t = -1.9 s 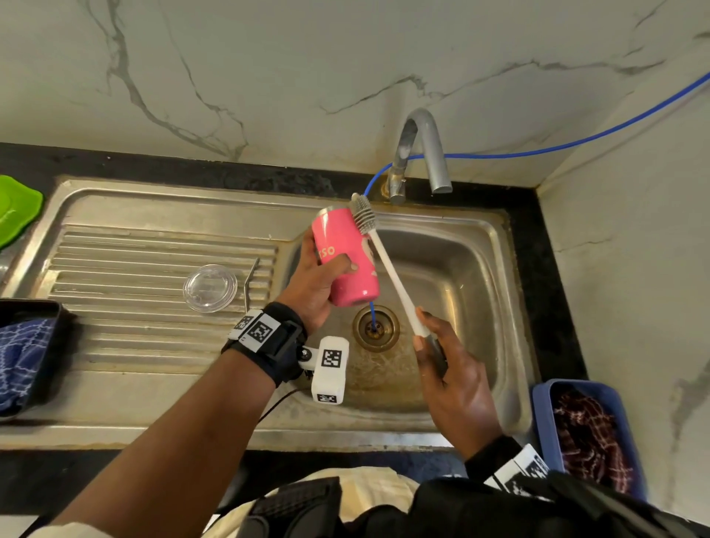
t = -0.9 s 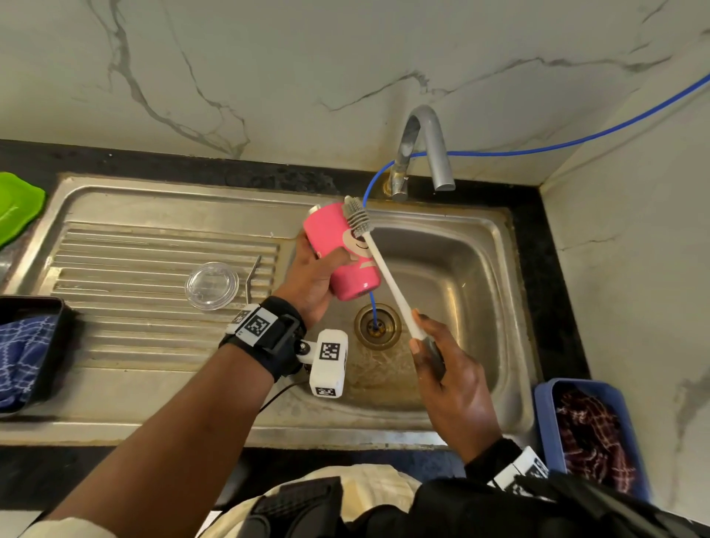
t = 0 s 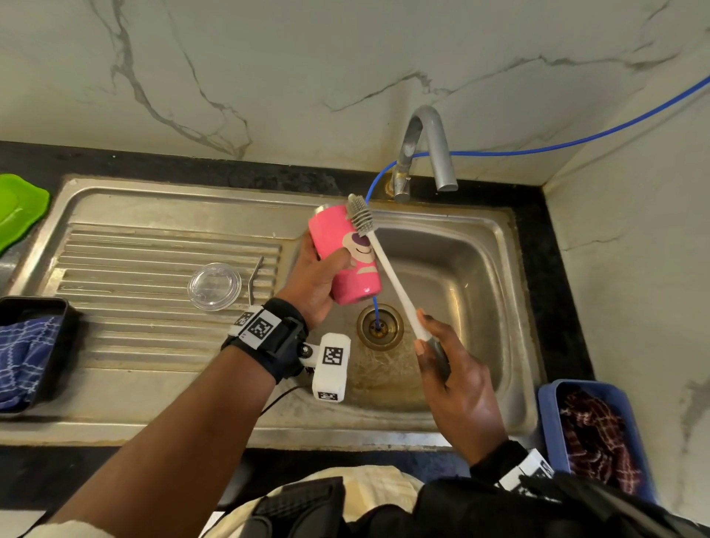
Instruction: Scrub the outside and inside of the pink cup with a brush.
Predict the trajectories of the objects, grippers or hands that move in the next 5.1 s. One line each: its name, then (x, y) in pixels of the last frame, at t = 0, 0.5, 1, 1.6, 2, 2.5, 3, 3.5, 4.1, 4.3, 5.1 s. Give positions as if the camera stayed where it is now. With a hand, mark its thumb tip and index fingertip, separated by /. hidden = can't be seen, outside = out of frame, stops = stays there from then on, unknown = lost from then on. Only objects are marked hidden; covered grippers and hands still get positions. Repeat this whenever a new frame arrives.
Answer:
pink cup with bear face: (345, 253) (333, 249) (334, 252) (333, 248) (336, 246) (331, 244) (336, 247) (346, 249) (347, 242) (337, 240) (343, 232)
left hand: (359, 263)/(336, 227) (343, 261)/(330, 226) (356, 258)/(332, 228) (346, 254)/(326, 229) (350, 253)/(331, 231) (347, 243)/(327, 230) (349, 246)/(338, 228) (357, 249)/(347, 230) (361, 238)/(339, 217) (353, 232)/(328, 227) (342, 222)/(329, 210)

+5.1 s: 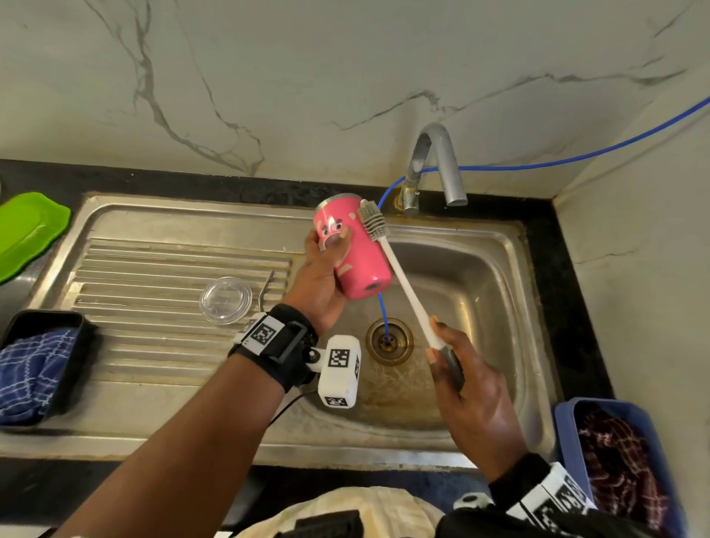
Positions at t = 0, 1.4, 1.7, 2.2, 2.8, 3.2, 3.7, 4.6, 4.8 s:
pink cup with bear face: (353, 246) (361, 261) (348, 255) (358, 252) (382, 253) (379, 261) (371, 258) (373, 260) (352, 249)
white and gray bottle brush: (409, 293) (407, 293) (406, 301) (416, 298) (441, 279) (431, 283) (422, 280) (420, 279) (412, 302)
left hand: (352, 237)/(339, 225) (377, 269)/(352, 237) (365, 259)/(338, 232) (371, 257)/(348, 228) (394, 263)/(372, 229) (387, 265)/(370, 239) (387, 263)/(365, 238) (380, 265)/(371, 244) (359, 250)/(351, 234)
right hand: (433, 360)/(431, 327) (434, 357)/(430, 327) (434, 364)/(428, 336) (439, 362)/(435, 331) (460, 336)/(457, 310) (450, 344)/(449, 319) (446, 345)/(441, 317) (443, 346)/(440, 316) (437, 369)/(434, 339)

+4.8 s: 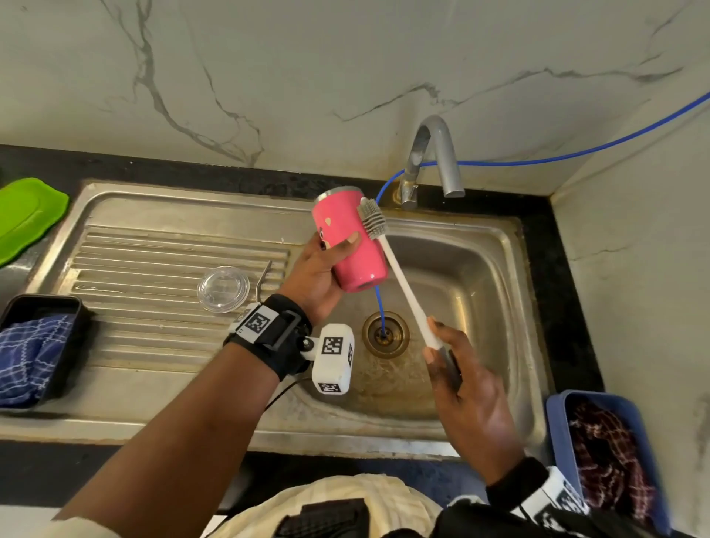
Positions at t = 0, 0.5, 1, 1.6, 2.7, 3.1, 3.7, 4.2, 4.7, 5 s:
pink cup with bear face: (349, 240) (355, 241) (351, 244) (363, 250) (343, 235) (353, 242) (355, 247) (360, 242) (344, 224) (356, 231)
white and gray bottle brush: (408, 292) (413, 293) (408, 290) (419, 277) (409, 290) (412, 287) (409, 288) (408, 272) (399, 281) (410, 269)
left hand: (357, 240)/(349, 225) (361, 242)/(351, 225) (360, 236)/(351, 226) (372, 247)/(351, 235) (344, 219)/(337, 223) (356, 229)/(352, 226) (362, 235)/(347, 228) (372, 239)/(358, 223) (357, 225)/(341, 208) (368, 234)/(352, 213)
right hand: (431, 357)/(428, 328) (435, 357)/(433, 328) (430, 355)/(427, 326) (443, 339)/(440, 310) (432, 353)/(426, 326) (433, 352)/(428, 323) (433, 349)/(428, 322) (434, 334)/(428, 308) (421, 341)/(417, 316) (430, 335)/(427, 308)

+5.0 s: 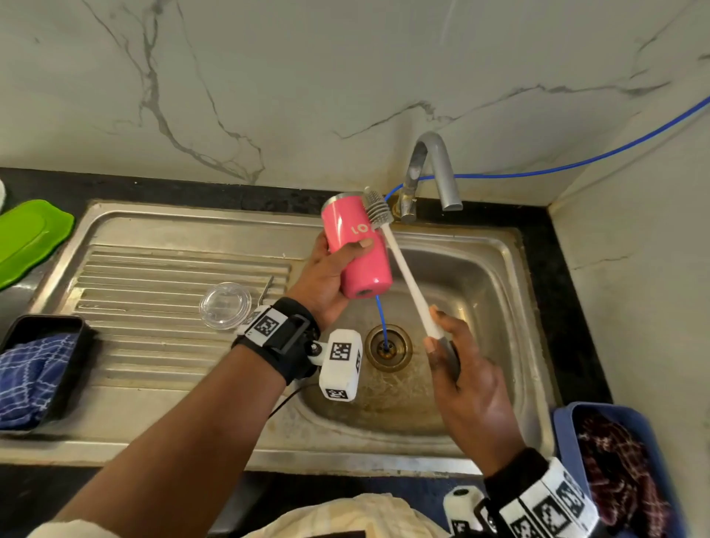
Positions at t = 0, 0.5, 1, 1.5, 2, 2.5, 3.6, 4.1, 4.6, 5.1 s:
pink cup with bear face: (356, 245) (349, 239) (357, 244) (347, 237) (355, 245) (362, 254) (352, 243) (377, 247) (369, 244) (367, 230)
white and gray bottle brush: (410, 282) (409, 290) (413, 288) (412, 289) (417, 290) (418, 288) (418, 319) (447, 307) (454, 316) (456, 307)
left hand: (369, 248)/(352, 228) (362, 238)/(346, 223) (363, 244)/(351, 227) (370, 246)/(343, 226) (370, 258)/(336, 215) (374, 267)/(349, 225) (361, 234)/(350, 228) (379, 236)/(376, 234) (382, 226)/(361, 234) (369, 213)/(355, 223)
right hand: (433, 348)/(429, 321) (430, 357)/(427, 329) (434, 354)/(431, 327) (435, 354)/(431, 323) (441, 353)/(437, 323) (439, 351)/(436, 321) (442, 393)/(437, 358) (478, 387)/(472, 345) (485, 390)/(476, 351) (491, 378)/(480, 341)

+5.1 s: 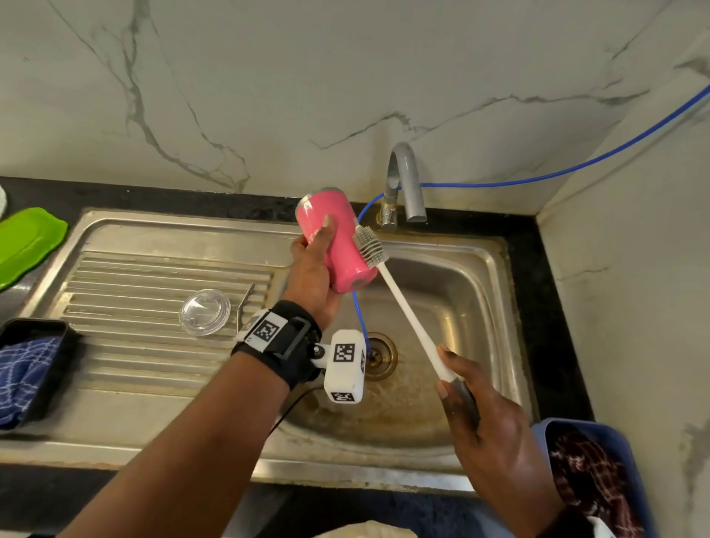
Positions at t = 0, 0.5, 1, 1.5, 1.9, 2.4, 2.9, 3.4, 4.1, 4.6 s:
pink cup with bear face: (336, 240) (333, 252) (325, 244) (312, 239) (314, 239) (317, 242) (305, 240) (320, 248) (317, 244) (327, 254)
white and gray bottle brush: (413, 319) (404, 324) (403, 317) (399, 322) (397, 321) (396, 320) (389, 315) (388, 310) (399, 318) (403, 313)
left hand: (335, 224)/(327, 232) (331, 236)/(320, 236) (330, 231)/(323, 236) (311, 227)/(311, 231) (310, 228)/(313, 231) (306, 227)/(307, 234) (309, 227)/(297, 236) (324, 238)/(318, 241) (316, 236)/(316, 235) (322, 247)/(322, 243)
right hand: (444, 392)/(435, 355) (432, 394)/(425, 358) (431, 386)/(423, 352) (430, 389)/(421, 354) (428, 391)/(419, 356) (427, 387)/(418, 351) (422, 378)/(413, 347) (421, 373)/(411, 341) (433, 380)/(421, 346) (433, 376)/(424, 343)

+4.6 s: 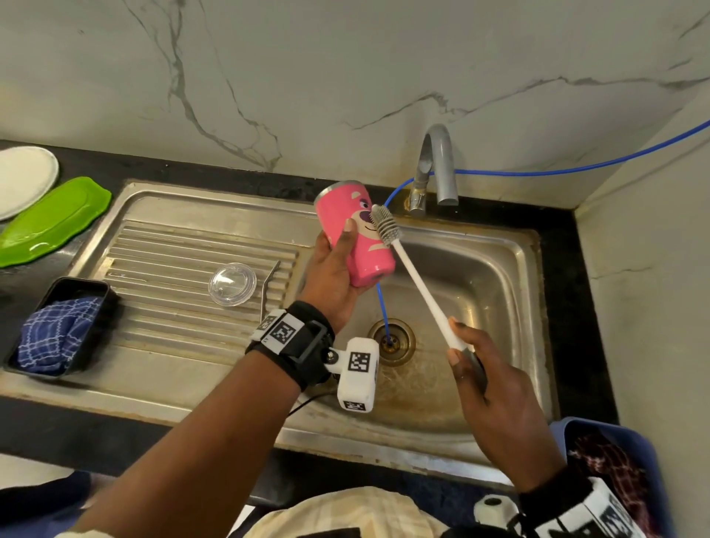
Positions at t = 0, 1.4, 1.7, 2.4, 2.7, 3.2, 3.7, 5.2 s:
pink cup with bear face: (354, 234) (341, 225) (343, 228) (332, 224) (335, 223) (326, 218) (329, 218) (337, 227)
white and gray bottle brush: (427, 296) (417, 293) (416, 292) (415, 306) (413, 290) (416, 303) stops
left hand: (350, 227)/(349, 223) (347, 214)/(332, 221) (349, 219)/(327, 221) (329, 217)/(326, 220) (348, 219)/(329, 221) (343, 211)/(332, 215) (339, 214)/(335, 213) (348, 226)/(338, 221)
right hand: (454, 361)/(446, 328) (443, 357)/(435, 324) (443, 353)/(436, 321) (443, 367)/(435, 332) (443, 352)/(436, 319) (445, 365)/(437, 332) stops

